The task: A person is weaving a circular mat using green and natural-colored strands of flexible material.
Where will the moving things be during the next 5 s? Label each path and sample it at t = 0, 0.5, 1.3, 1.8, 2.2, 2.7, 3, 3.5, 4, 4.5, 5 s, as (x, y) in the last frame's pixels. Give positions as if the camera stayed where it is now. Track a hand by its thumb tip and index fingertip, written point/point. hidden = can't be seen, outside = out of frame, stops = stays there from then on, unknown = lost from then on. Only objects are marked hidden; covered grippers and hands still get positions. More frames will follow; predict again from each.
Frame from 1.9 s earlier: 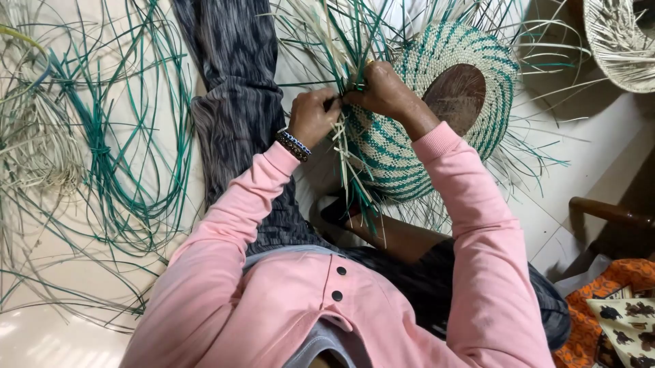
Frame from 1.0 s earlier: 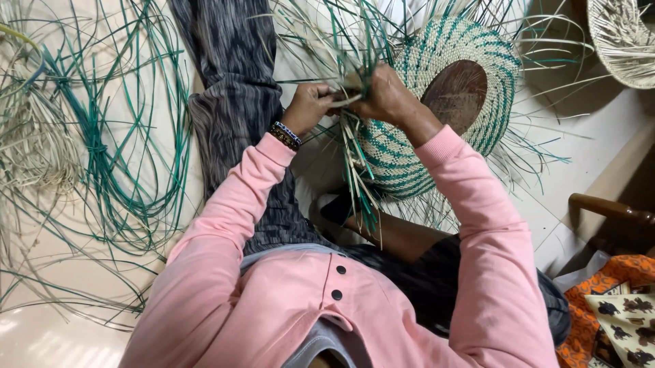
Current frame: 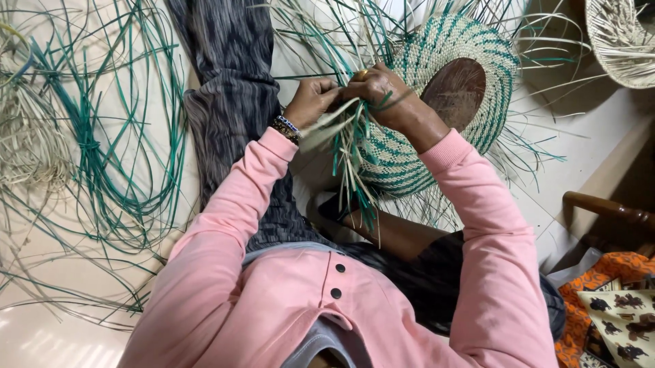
left hand: (341, 92)/(340, 100) (344, 95)/(335, 100) (348, 93)/(327, 103) (346, 97)/(340, 102) (346, 93)/(350, 85) (349, 92)/(342, 102) (346, 91)/(330, 89) (357, 93)/(348, 86) (356, 89)/(333, 80) (352, 87)/(337, 83) (363, 86)/(351, 83)
right hand: (350, 96)/(341, 100) (345, 86)/(347, 81) (344, 92)/(351, 91) (346, 85)/(349, 84) (354, 81)/(353, 81) (346, 88)/(349, 91) (351, 90)/(359, 91) (355, 65)/(356, 62) (364, 91)/(365, 99) (358, 93)/(361, 93) (358, 84)/(366, 89)

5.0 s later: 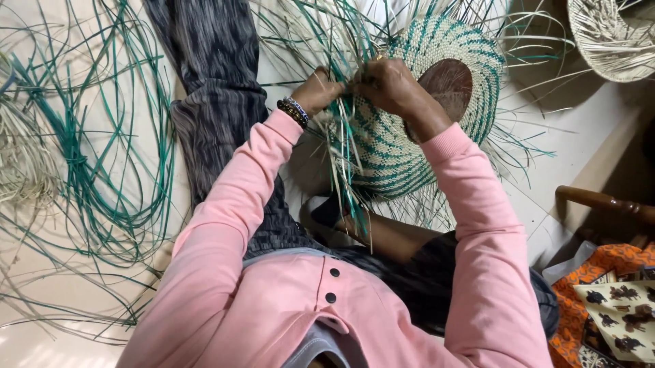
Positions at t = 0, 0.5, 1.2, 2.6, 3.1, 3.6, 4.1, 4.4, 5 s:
left hand: (356, 86)/(345, 83) (352, 87)/(347, 87) (359, 87)/(354, 88) (356, 85)/(355, 83) (351, 77)/(346, 76) (347, 81)/(347, 76) (362, 59)/(333, 59) (358, 42)/(330, 54) (349, 90)/(350, 90)
right hand: (352, 83)/(360, 89) (358, 82)/(365, 85) (358, 74)/(365, 75) (369, 69)/(368, 76) (375, 69)/(377, 69) (377, 77)/(373, 78) (371, 119)/(358, 131) (367, 143)/(357, 143) (372, 85)/(368, 76)

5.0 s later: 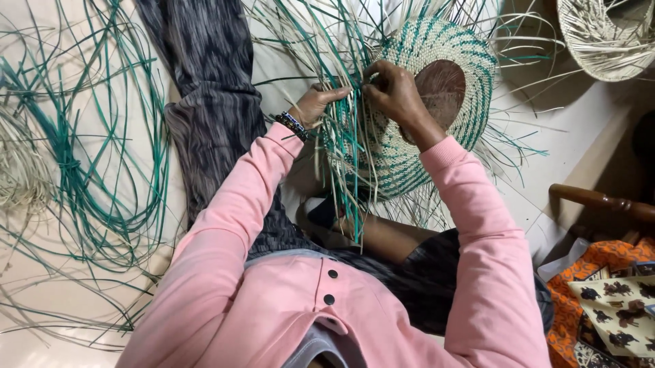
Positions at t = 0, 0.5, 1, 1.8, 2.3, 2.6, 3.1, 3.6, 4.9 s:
green and cream woven mat with wooden center: (414, 105) (411, 109) (423, 104) (422, 100) (428, 93) (427, 99) (427, 100) (428, 104) (423, 105)
left hand: (345, 93)/(345, 92) (361, 84)/(330, 92) (341, 69)/(326, 82) (327, 83)/(323, 90) (326, 78)/(318, 81) (316, 86)/(318, 78) (311, 87)/(311, 83) (318, 93)/(323, 80) (325, 86)/(323, 88)
right hand: (367, 88)/(363, 79) (418, 39)/(416, 43) (308, 108)/(304, 110) (387, 80)/(386, 38) (353, 105)/(352, 55) (333, 77)/(330, 74) (335, 73)/(341, 74) stops

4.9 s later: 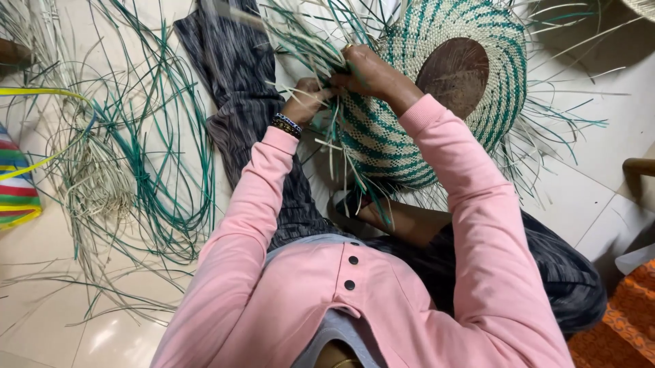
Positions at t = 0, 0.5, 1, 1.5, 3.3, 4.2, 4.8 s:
left hand: (332, 93)/(331, 95) (335, 90)/(329, 88) (340, 91)/(341, 86) (346, 87)/(348, 83) (357, 87)/(346, 71) (359, 81)/(357, 79) (363, 83)/(365, 79)
right hand: (334, 83)/(341, 76) (340, 78)/(348, 75) (340, 77)/(344, 73) (341, 72)/(343, 70) (352, 75)/(355, 73) (360, 69)/(355, 74) (358, 62)/(353, 63)

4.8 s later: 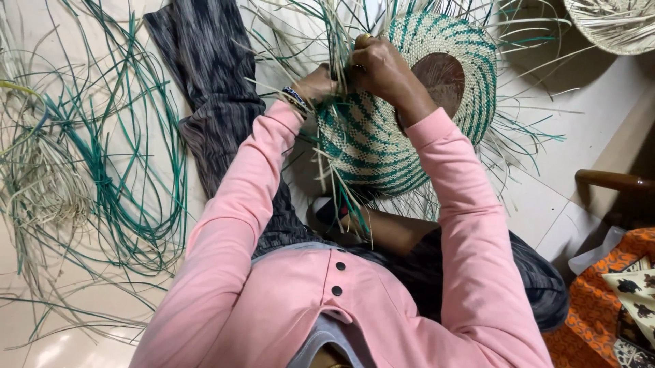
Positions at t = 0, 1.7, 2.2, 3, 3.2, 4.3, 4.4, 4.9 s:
left hand: (349, 87)/(350, 83) (347, 81)/(331, 81) (334, 33)/(304, 46) (321, 87)/(333, 97) (329, 91)/(340, 94) (353, 83)/(322, 95) (354, 83)/(323, 94) (321, 84)/(315, 94)
right hand: (348, 66)/(344, 66) (369, 91)/(356, 87) (349, 141)/(342, 154) (340, 140)/(346, 132) (345, 106)/(353, 103) (405, 22)/(403, 32) (383, 33)/(381, 44) (292, 120)/(286, 116)

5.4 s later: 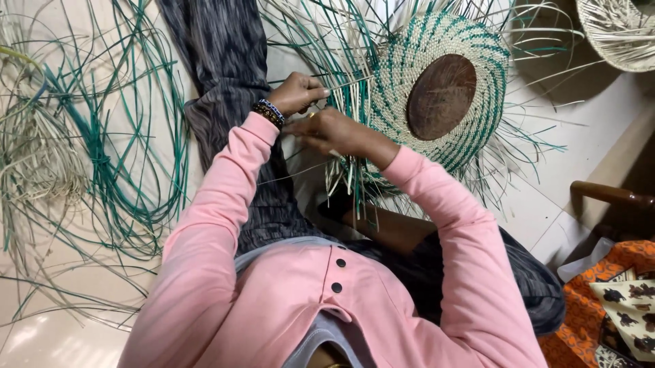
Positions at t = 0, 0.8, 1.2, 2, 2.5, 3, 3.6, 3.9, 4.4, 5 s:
green and cream woven mat with wooden center: (426, 100) (417, 102) (418, 101) (417, 98) (416, 101) (416, 99) (414, 98) stops
left hand: (326, 93)/(324, 99) (315, 94)/(315, 97) (319, 95)/(324, 96) (322, 88)/(321, 96) (323, 92)/(327, 93) (318, 93)/(316, 83) (324, 88)/(317, 77) (321, 87)/(316, 88) (333, 83)/(322, 86) (330, 89)/(324, 89)
right hand: (303, 137)/(289, 129) (324, 88)/(324, 90) (325, 85)/(324, 83) (323, 92)/(327, 88) (324, 82)/(329, 81) (325, 75)/(330, 72) (323, 73)/(330, 73) (328, 77)/(326, 80) (327, 87)/(328, 89) (334, 81)/(335, 84)

